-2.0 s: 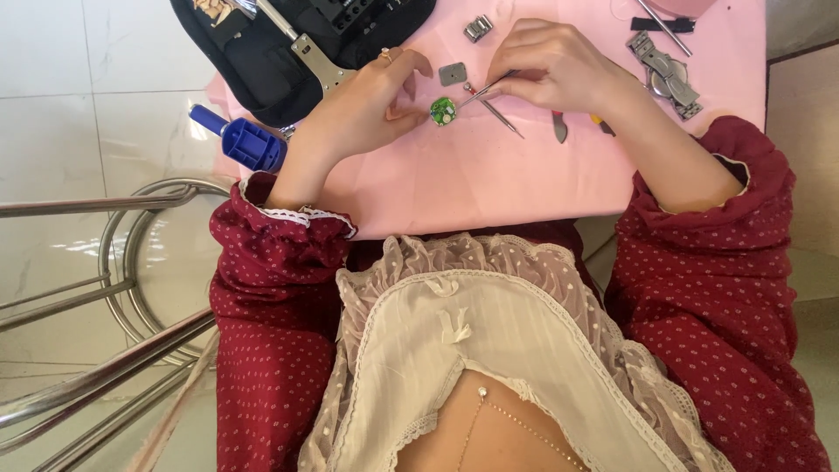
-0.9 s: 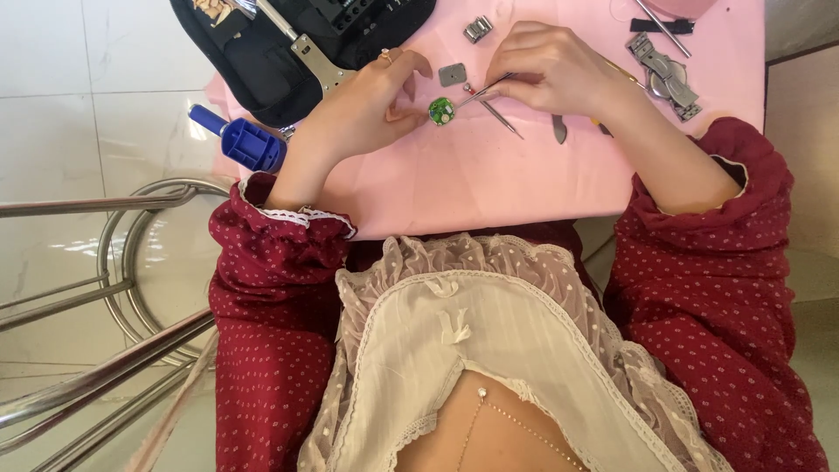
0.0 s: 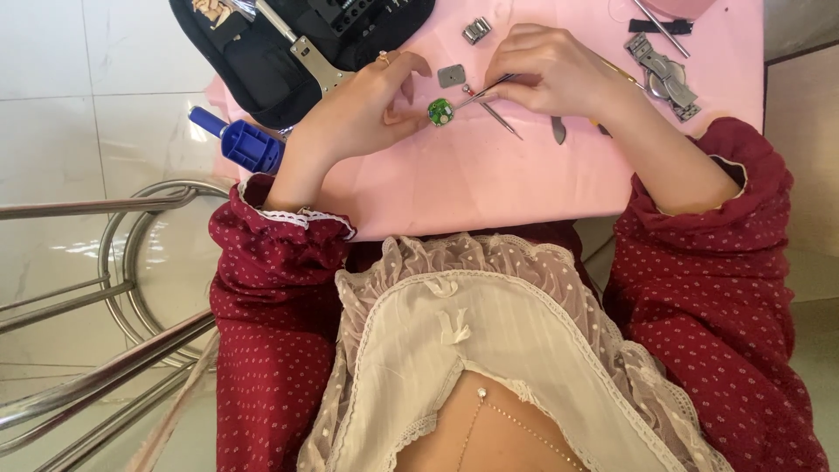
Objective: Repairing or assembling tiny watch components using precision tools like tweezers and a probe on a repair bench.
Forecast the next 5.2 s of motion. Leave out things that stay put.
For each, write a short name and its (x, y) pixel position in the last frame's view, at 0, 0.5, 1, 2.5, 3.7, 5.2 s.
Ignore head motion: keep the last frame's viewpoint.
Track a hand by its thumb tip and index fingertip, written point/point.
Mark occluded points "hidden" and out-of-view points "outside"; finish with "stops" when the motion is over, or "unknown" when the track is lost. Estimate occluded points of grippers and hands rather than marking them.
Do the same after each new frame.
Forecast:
metal tweezers: (488, 89) (487, 89) (489, 89) (489, 97) (493, 93) (516, 44)
left hand: (420, 122)/(426, 79) (422, 121)/(425, 79) (428, 120)/(425, 77) (430, 117)/(426, 77) (430, 118)/(428, 79) (430, 120)/(434, 99)
right hand: (480, 90)/(485, 88) (482, 94)/(486, 89) (486, 92)/(493, 87) (482, 96)/(490, 95) (482, 102)/(499, 94) (500, 45)/(511, 31)

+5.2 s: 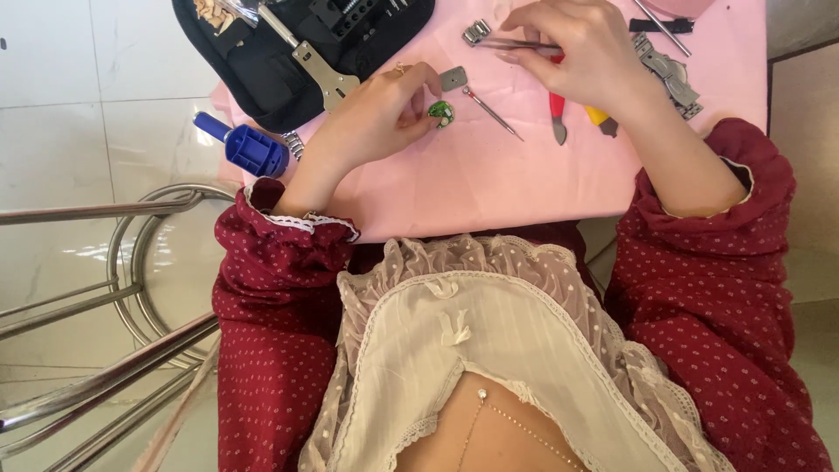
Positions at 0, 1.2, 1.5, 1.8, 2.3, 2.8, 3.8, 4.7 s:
metal tweezers: (516, 45) (491, 105) (488, 105) (488, 101) (487, 88) (496, 69) (496, 69) (498, 62)
round green watch movement: (440, 114) (441, 114) (440, 115) (437, 114) (434, 102) stops
left hand: (431, 122)/(435, 101) (429, 123)/(427, 103) (428, 123)/(423, 104) (426, 124)/(418, 106) (430, 113)/(409, 103) (428, 107)/(411, 100) (421, 118)/(417, 82) (406, 62)/(398, 66)
right hand: (500, 46)/(512, 32) (492, 108)/(493, 102) (492, 101)/(492, 98) (491, 100)/(494, 95) (485, 87)/(492, 85) (503, 62)/(508, 62) stops

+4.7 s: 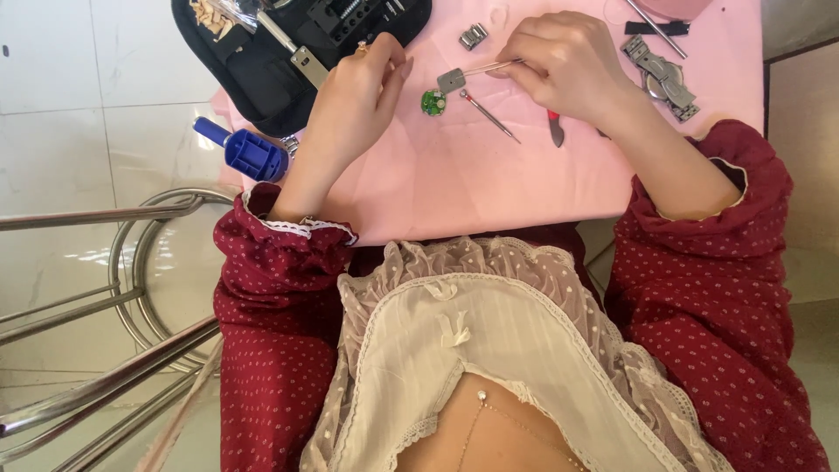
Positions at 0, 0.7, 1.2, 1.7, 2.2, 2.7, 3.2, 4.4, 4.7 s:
left hand: (404, 67)/(396, 71) (403, 46)/(372, 80) (402, 47)/(380, 74) (393, 39)/(378, 82) (403, 46)/(382, 70) (402, 50)/(384, 69) stops

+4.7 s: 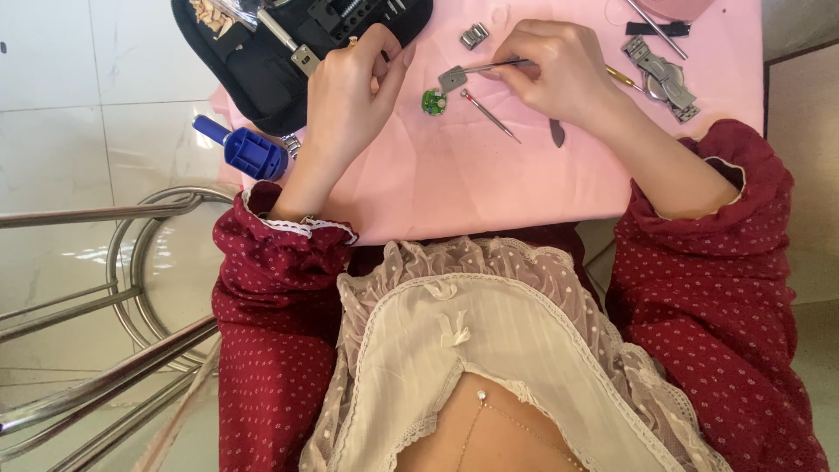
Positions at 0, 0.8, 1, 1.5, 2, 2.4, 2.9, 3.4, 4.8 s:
metal tweezers: (497, 66) (497, 68) (489, 85) (496, 67) (496, 62) (496, 66) stops

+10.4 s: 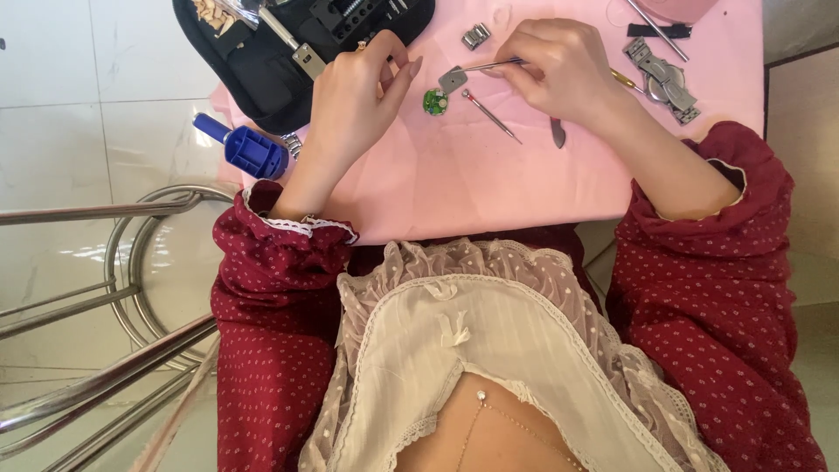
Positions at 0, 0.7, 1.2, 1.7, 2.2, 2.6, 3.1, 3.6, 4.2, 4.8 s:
left hand: (412, 63)/(398, 70) (411, 63)/(398, 71) (411, 64)/(398, 71) (407, 64)/(396, 72) (409, 61)/(395, 73) (404, 57)/(393, 76) (410, 63)/(389, 87) (407, 58)/(398, 83) (412, 62)/(402, 78) (411, 62)/(402, 73)

